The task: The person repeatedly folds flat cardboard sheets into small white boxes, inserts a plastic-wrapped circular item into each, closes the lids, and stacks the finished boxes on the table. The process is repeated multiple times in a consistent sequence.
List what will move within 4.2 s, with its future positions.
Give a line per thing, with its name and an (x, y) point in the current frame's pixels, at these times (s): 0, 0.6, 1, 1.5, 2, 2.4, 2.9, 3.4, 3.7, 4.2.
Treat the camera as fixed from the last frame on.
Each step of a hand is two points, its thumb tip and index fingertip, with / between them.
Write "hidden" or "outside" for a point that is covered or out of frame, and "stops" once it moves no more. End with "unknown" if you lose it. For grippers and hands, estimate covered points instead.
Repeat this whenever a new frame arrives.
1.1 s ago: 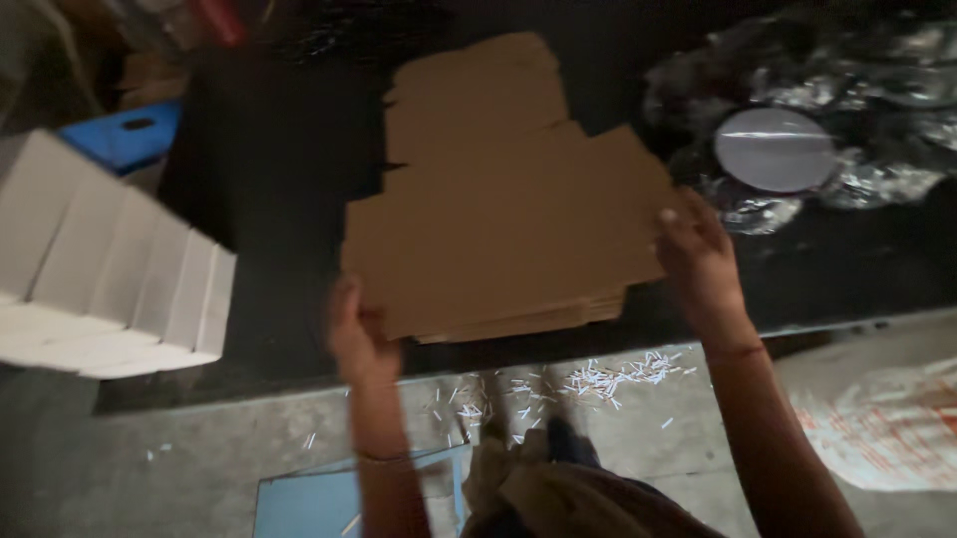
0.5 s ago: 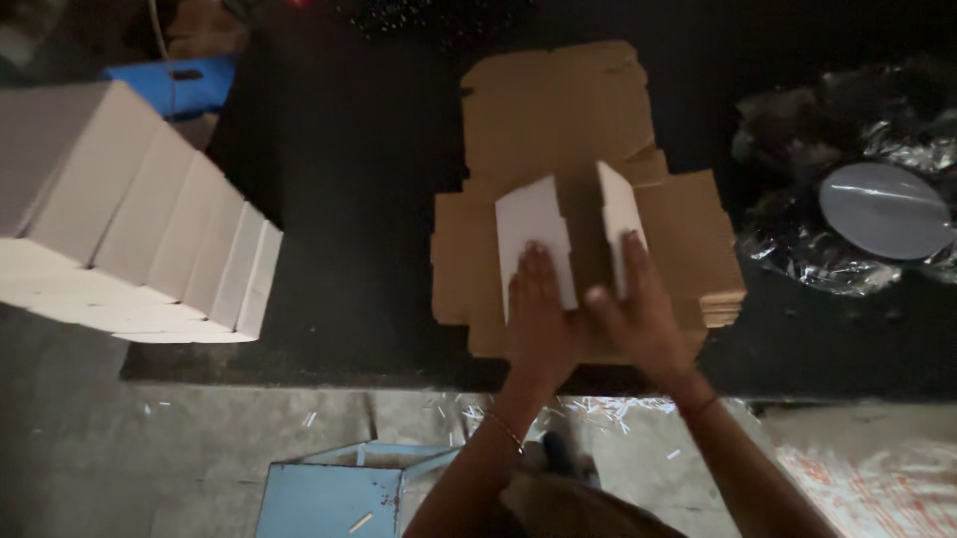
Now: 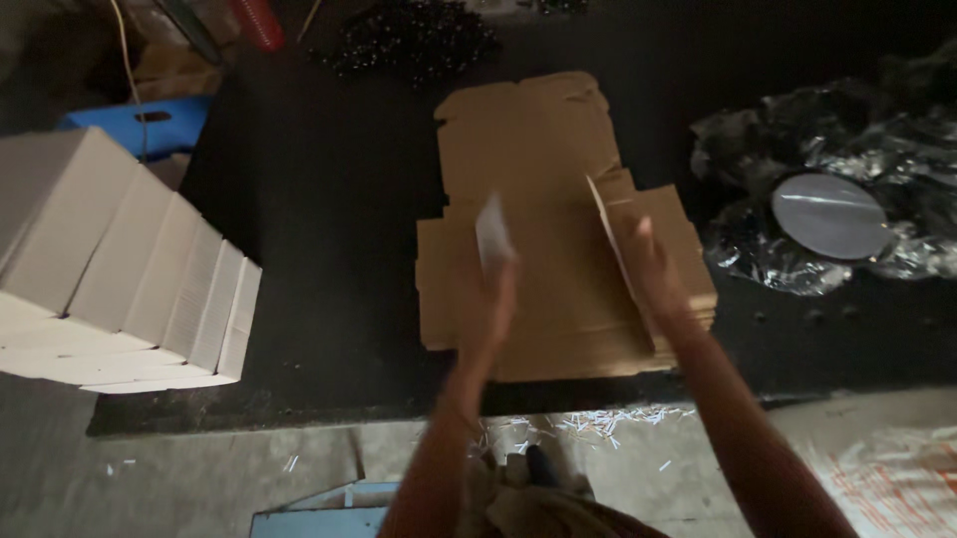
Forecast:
left hand: (514, 263)/(503, 275) (463, 220)/(462, 215) (468, 231)/(467, 220) (517, 232)/(516, 211) (467, 191)/(474, 187) (412, 345)/(421, 338) (494, 363)/(500, 313) (414, 223)/(436, 211) (456, 190)/(479, 200) (469, 226)/(451, 212)
right hand: (632, 237)/(618, 237) (602, 217)/(610, 198) (603, 231)/(619, 194) (571, 234)/(580, 204) (613, 206)/(610, 194) (748, 313)/(711, 329) (572, 394)/(572, 362) (600, 333)/(589, 328) (596, 336)/(585, 331) (593, 337)/(580, 331)

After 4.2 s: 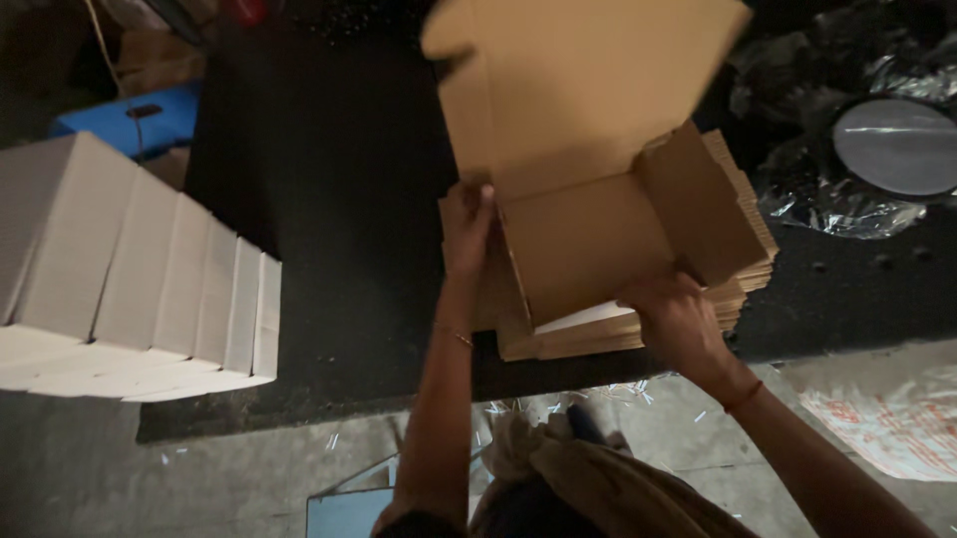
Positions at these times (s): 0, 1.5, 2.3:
brown and white cardboard box blank: (571, 179) (546, 182) (565, 170)
left hand: (491, 196)/(469, 182) (475, 241)/(468, 232) (690, 263)/(630, 154)
right hand: (635, 303)/(621, 298) (606, 301)/(588, 294) (755, 164)/(716, 172)

